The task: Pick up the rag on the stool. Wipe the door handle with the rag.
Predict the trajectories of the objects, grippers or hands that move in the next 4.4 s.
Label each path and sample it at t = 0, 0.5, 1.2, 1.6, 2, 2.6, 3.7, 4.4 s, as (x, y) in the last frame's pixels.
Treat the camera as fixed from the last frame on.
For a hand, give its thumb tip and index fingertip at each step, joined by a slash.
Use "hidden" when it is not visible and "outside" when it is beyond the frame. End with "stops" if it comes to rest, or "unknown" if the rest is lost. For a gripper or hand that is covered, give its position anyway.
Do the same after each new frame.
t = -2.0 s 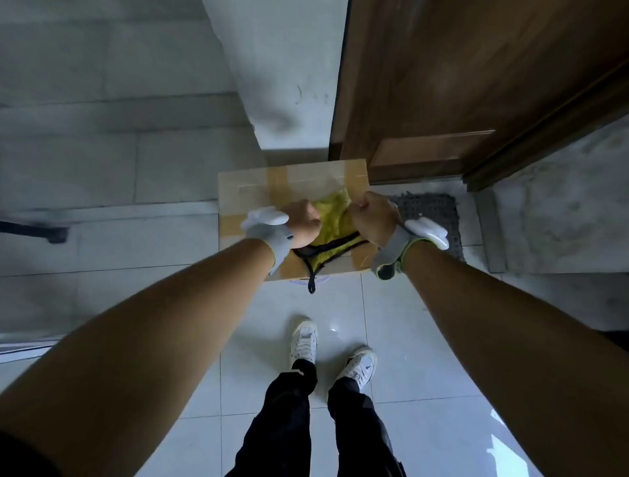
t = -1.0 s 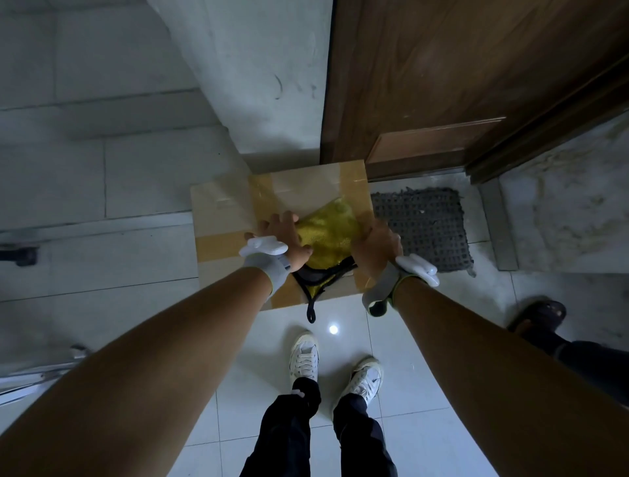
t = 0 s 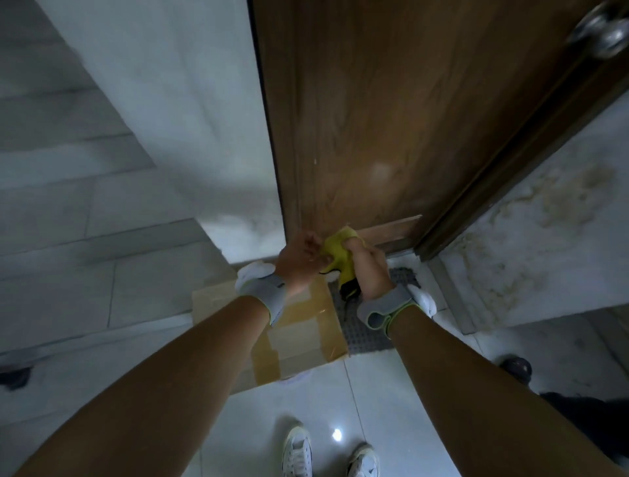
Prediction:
yellow and black rag: (341, 260) (425, 200) outside outside outside outside outside (628, 58)
left hand: (330, 259)/(321, 247) (421, 171)/(425, 168) outside outside outside (590, 69)/(596, 30) (583, 68)/(596, 34) (585, 68)/(599, 31)
right hand: (347, 241)/(339, 246) (448, 152)/(440, 176) outside outside outside outside (621, 59)/outside (623, 60)/outside

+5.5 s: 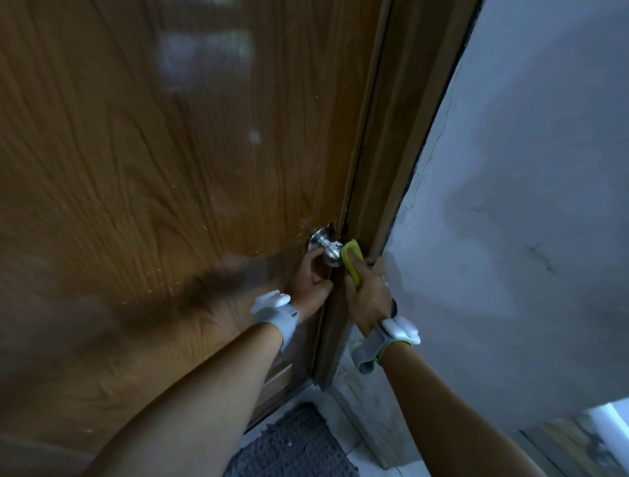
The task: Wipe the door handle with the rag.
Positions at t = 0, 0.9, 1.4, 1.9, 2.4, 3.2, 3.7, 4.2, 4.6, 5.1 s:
yellow and black rag: (352, 266) (352, 271) (349, 277) (345, 276) (348, 264) (350, 260) (349, 267) (334, 267) (349, 258) (340, 263)
left hand: (325, 284)/(324, 250) (328, 286)/(324, 249) (328, 285)/(324, 248) (326, 282)/(324, 250) (320, 283)/(320, 253) (328, 288)/(324, 249) (330, 294)/(323, 248) (328, 292)/(325, 252) (326, 295)/(322, 255) (320, 270)/(317, 269)
right hand: (347, 276)/(347, 249) (351, 268)/(350, 252) (344, 280)/(345, 260) (344, 282)/(342, 261) (345, 269)/(345, 247) (349, 268)/(349, 245) (342, 281)/(344, 250) (337, 280)/(330, 262) (346, 264)/(350, 245) (341, 278)/(333, 252)

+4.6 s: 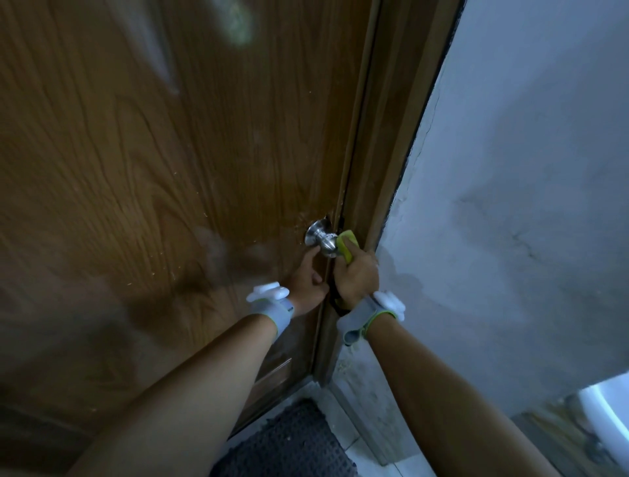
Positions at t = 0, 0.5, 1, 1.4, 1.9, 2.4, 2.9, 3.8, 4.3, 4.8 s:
yellow and black rag: (345, 250) (336, 254) (348, 251) (341, 251) (345, 245) (332, 245) (339, 240) (374, 252) (337, 267) (333, 283)
left hand: (323, 284)/(320, 247) (317, 261)/(314, 260) (321, 275)/(320, 245) (320, 275)/(321, 246) (320, 276)/(320, 245) (321, 278)/(323, 246) (319, 276)/(318, 249) (311, 266)/(308, 267) (315, 265)/(319, 246) (312, 268)/(321, 244)
right hand: (342, 255)/(346, 237) (337, 269)/(330, 244) (347, 251)/(345, 236) (341, 266)/(333, 240) (343, 251)/(343, 231) (334, 257)/(326, 235) (336, 251)/(331, 233) (325, 260)/(324, 256) (334, 245)/(333, 229) (332, 271)/(333, 269)

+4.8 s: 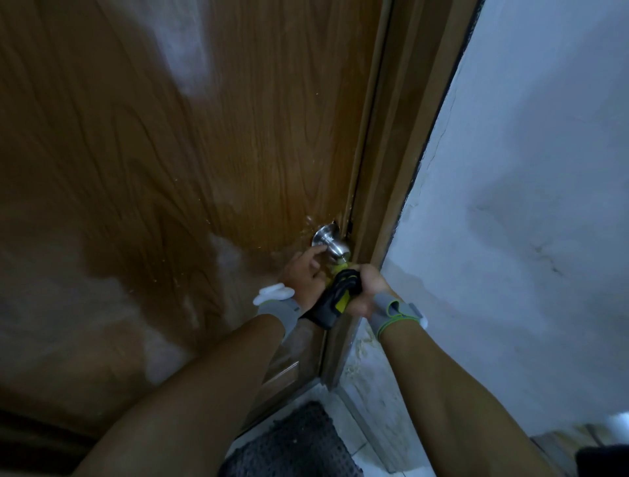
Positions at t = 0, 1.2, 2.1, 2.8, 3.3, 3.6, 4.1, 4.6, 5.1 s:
yellow and black rag: (339, 290) (385, 268) (335, 289) (356, 268) (354, 252) (355, 249) (332, 237) (339, 238) (329, 242)
left hand: (317, 274)/(327, 249) (312, 275)/(314, 258) (324, 270)/(334, 242) (318, 275)/(329, 241) (323, 278)/(328, 240) (326, 279)/(327, 240) (321, 285)/(324, 249) stops
right hand: (339, 277)/(340, 275) (337, 261)/(331, 250) (342, 275)/(335, 274) (354, 255)/(350, 246) (350, 258)/(348, 240) (353, 252)/(350, 235) (325, 252)/(323, 238) (334, 242)/(336, 232) (319, 248)/(324, 248)

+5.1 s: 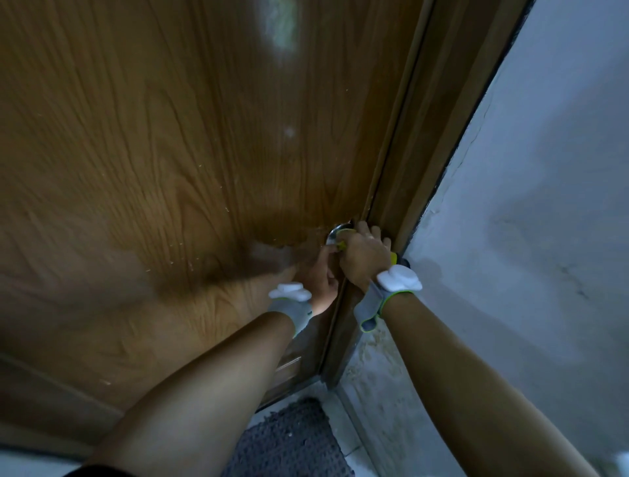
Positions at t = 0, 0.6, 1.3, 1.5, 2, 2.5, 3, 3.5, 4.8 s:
yellow and black rag: (344, 242) (359, 272) (358, 274) (352, 281) (359, 275) (402, 251) (365, 231) (356, 233) (360, 242)
left hand: (328, 277)/(337, 250) (334, 267)/(348, 242) (338, 263)/(354, 243) (340, 265)/(355, 245) (343, 287)/(355, 244) (357, 300)/(343, 253) (357, 290)/(352, 250) (353, 281)/(351, 250) (354, 281)/(347, 250)
right hand: (333, 247)/(338, 248) (359, 239)/(348, 235) (369, 249)/(360, 250) (362, 264)/(348, 267) (364, 243)/(353, 243) (345, 254)/(349, 245) (368, 236)/(367, 219) (361, 242)/(359, 238) (364, 240)/(354, 227)

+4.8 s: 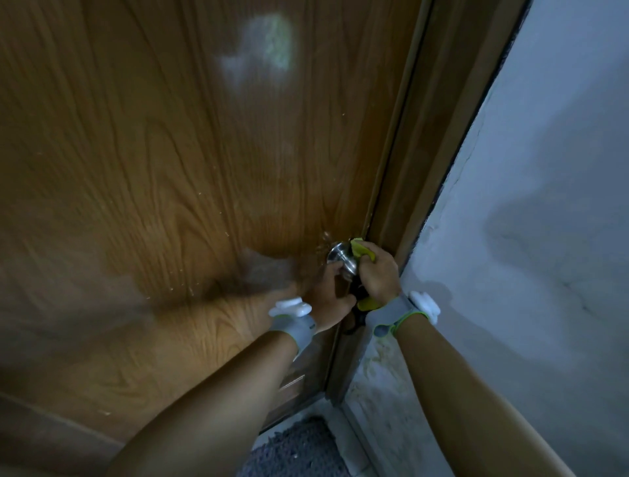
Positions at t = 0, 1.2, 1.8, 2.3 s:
yellow and black rag: (361, 258) (354, 299) (393, 281) (383, 273)
left hand: (357, 299)/(348, 267) (343, 311)/(344, 262) (350, 316)/(345, 280) (329, 324)/(334, 315)
right hand: (364, 256)/(353, 243) (366, 256)/(357, 269) (335, 303)/(337, 267) (331, 281)/(336, 273)

